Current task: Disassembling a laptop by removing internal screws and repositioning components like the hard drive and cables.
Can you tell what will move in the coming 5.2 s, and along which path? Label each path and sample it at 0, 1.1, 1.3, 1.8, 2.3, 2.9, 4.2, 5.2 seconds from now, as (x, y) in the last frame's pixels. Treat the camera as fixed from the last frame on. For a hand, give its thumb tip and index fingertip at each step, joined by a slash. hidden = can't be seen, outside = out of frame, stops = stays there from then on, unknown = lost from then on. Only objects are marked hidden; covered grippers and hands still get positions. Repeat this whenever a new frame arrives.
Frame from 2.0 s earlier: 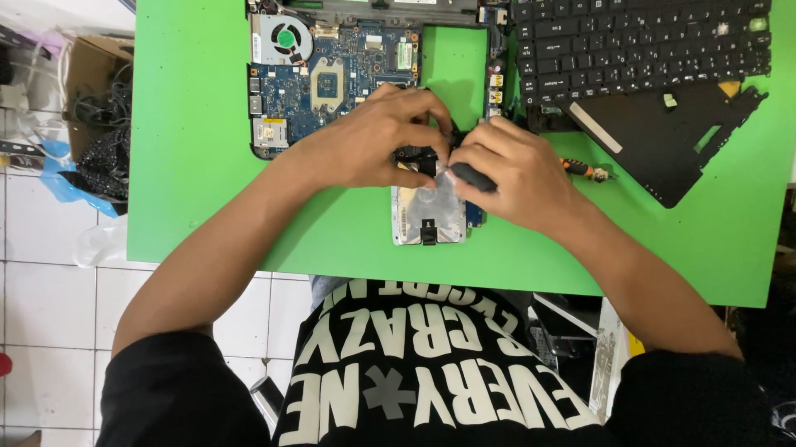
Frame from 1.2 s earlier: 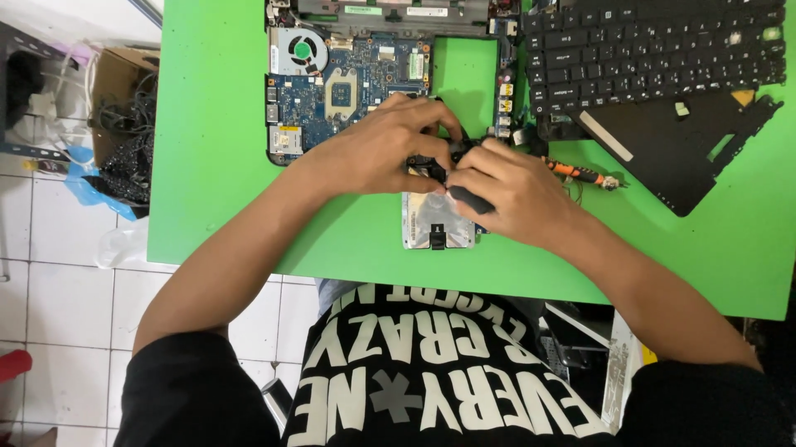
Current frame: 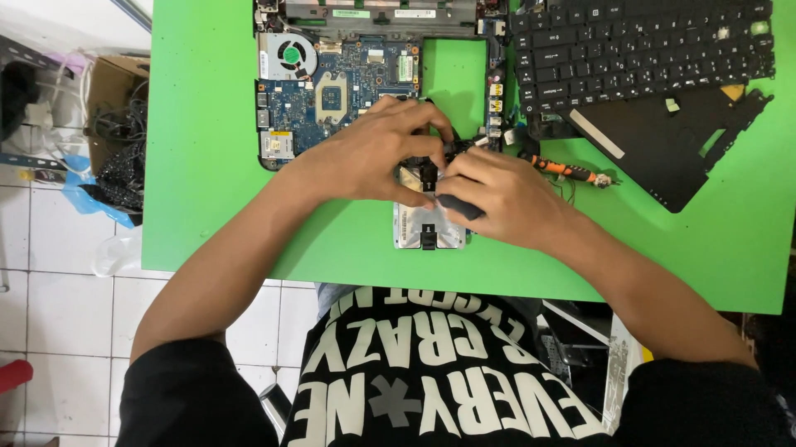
black-handled screwdriver: (459, 206) (464, 195) (462, 200) (461, 202) (466, 195) (473, 216) (469, 214) (470, 197)
right hand: (439, 203)/(443, 193) (443, 194)/(447, 184) (443, 198)/(446, 189) (438, 198)/(445, 188) (444, 194)/(451, 184) (455, 219)/(457, 210) (449, 215)/(453, 207) (449, 196)/(451, 186)

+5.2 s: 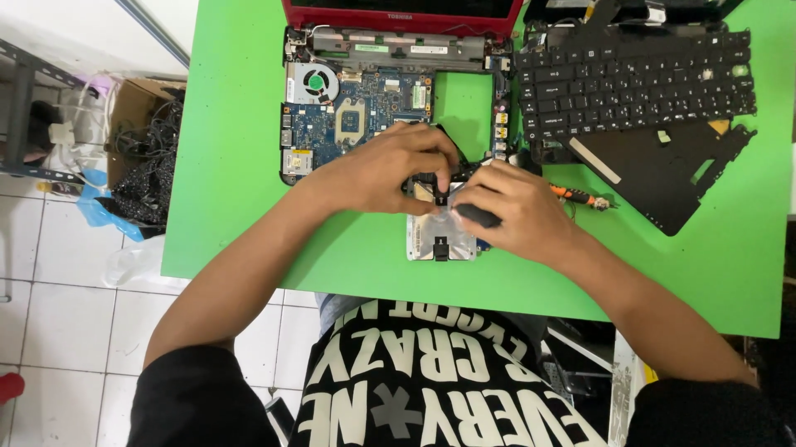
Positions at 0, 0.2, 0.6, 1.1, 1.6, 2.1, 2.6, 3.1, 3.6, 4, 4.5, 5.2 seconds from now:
black-handled screwdriver: (476, 215) (466, 236) (469, 217) (472, 210) (544, 151) (535, 156) (532, 160) (527, 151) (526, 161) (501, 198) (483, 212) (478, 208)
silver foil-covered hard drive bracket: (440, 223) (434, 228) (444, 235) (443, 234) (465, 238) (464, 240) (465, 225) (461, 220) (453, 248) stops
left hand: (436, 216)/(442, 191) (437, 218)/(443, 188) (440, 231)/(447, 174) (436, 231)/(443, 177) (450, 275)/(481, 207) (453, 272)/(492, 217) (450, 259)/(482, 193) (454, 272)/(489, 196) (456, 236)/(459, 214) (454, 228)/(439, 204) (439, 238)/(450, 204) (443, 221)/(446, 192)
right hand: (456, 214)/(459, 204) (449, 236)/(451, 228) (450, 218)/(452, 209) (451, 205)/(450, 197) (510, 144)/(514, 139) (505, 148)/(509, 146) (504, 156)/(505, 149) (494, 143)/(499, 138) (499, 146)/(503, 147) (479, 196)/(481, 191) (466, 217)/(473, 204) (466, 207)/(466, 196)

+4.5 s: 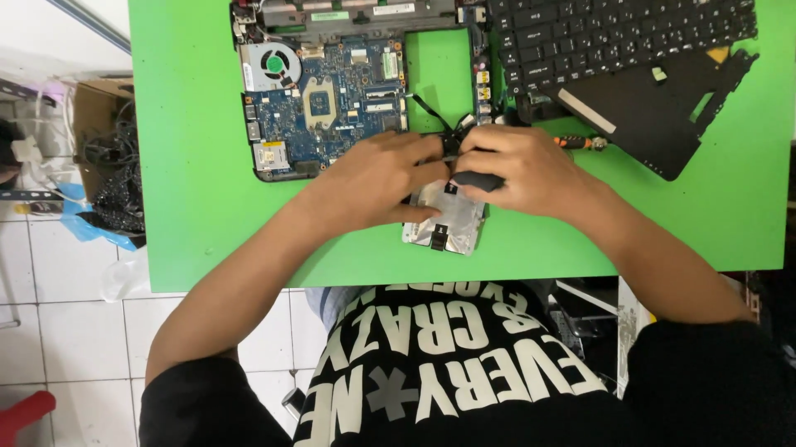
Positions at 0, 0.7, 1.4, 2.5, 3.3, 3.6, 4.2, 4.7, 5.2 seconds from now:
black-handled screwdriver: (476, 180) (471, 177) (479, 177) (474, 173) (469, 194) (466, 206) (470, 207) (468, 217) (466, 221)
left hand: (434, 214)/(441, 177) (436, 196)/(435, 165) (433, 206)/(438, 171) (433, 202)/(437, 164) stops
right hand: (459, 187)/(465, 172) (459, 177)/(457, 166) (468, 179)/(470, 167) (461, 176)/(466, 164) (459, 197)/(461, 185) (458, 208)/(457, 198) (462, 214)/(457, 200) (460, 222)/(452, 211) (461, 227)/(450, 216)

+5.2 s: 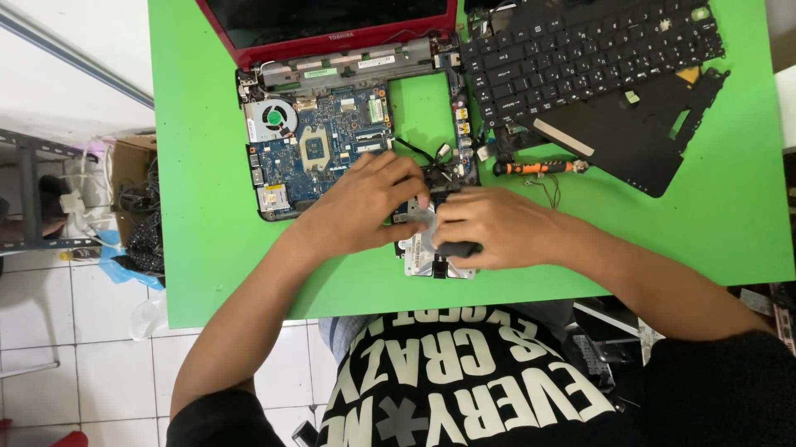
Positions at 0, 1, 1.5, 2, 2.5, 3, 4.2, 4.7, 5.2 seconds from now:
black-handled screwdriver: (455, 248) (458, 232) (461, 212) (468, 207) (457, 244) (459, 238) (453, 217) (447, 226) (445, 231)
silver foil-covered hard drive bracket: (429, 245) (434, 245) (442, 238) (435, 228) (429, 229) (429, 223) (422, 213) stops
left hand: (421, 230)/(421, 200) (421, 229)/(420, 202) (421, 232)/(420, 203) (417, 226)/(411, 199) (417, 218)/(424, 207) (416, 212)/(423, 203) (418, 229)/(424, 196) (417, 216)/(423, 195) (415, 202)/(410, 176)
right hand: (451, 254)/(440, 244) (450, 242)/(440, 226) (452, 218)/(452, 203) (455, 212)/(458, 202) (447, 247)/(444, 239) (448, 242)/(442, 235) (441, 223)/(440, 212) (433, 230)/(432, 219) (428, 238)/(426, 226)

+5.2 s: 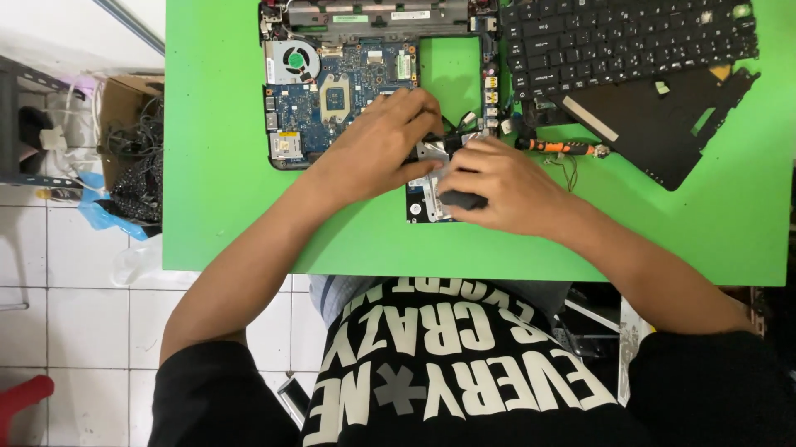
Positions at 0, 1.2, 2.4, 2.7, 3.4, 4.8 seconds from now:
black-handled screwdriver: (461, 199) (461, 199) (454, 178) (453, 198) (452, 219) (446, 224)
silver foil-covered hard drive bracket: (439, 180) (442, 188) (450, 194) (444, 190) (450, 168) (451, 164)
right hand: (442, 204)/(443, 191) (441, 204)/(441, 190) (446, 183)/(445, 169) (441, 202)/(446, 187) (452, 228)/(441, 210) (442, 229)/(437, 217)

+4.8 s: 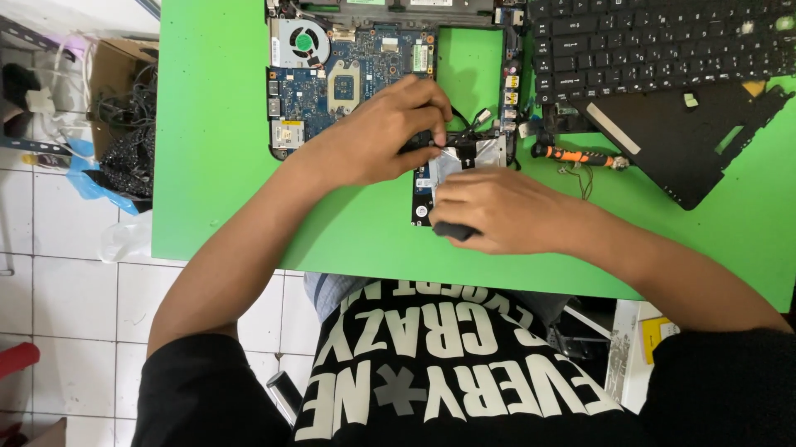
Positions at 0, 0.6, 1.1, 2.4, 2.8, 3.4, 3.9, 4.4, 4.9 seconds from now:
black-handled screwdriver: (453, 230) (478, 155) (454, 174) (462, 185) (461, 164) (456, 162) (454, 179) (456, 177) (471, 193)
silver foil-covered hard drive bracket: (463, 168) (467, 192) (458, 200) (459, 203) (463, 199) (459, 198) (455, 202) (459, 202) (455, 192)
left hand: (440, 155)/(439, 144) (439, 139)/(435, 136) (430, 154)/(430, 144) (429, 154)/(430, 147) (429, 155)/(433, 146) (427, 150)/(429, 140) (422, 151)/(424, 142) (425, 153)/(431, 141) (429, 156)/(431, 148)
right hand: (447, 234)/(444, 221) (454, 159)/(461, 147) (443, 169)/(437, 159) (453, 194)/(446, 173) (450, 162)/(454, 151) (447, 163)/(445, 152) (441, 175)/(434, 164) (449, 175)/(442, 165) (474, 203)/(451, 190)

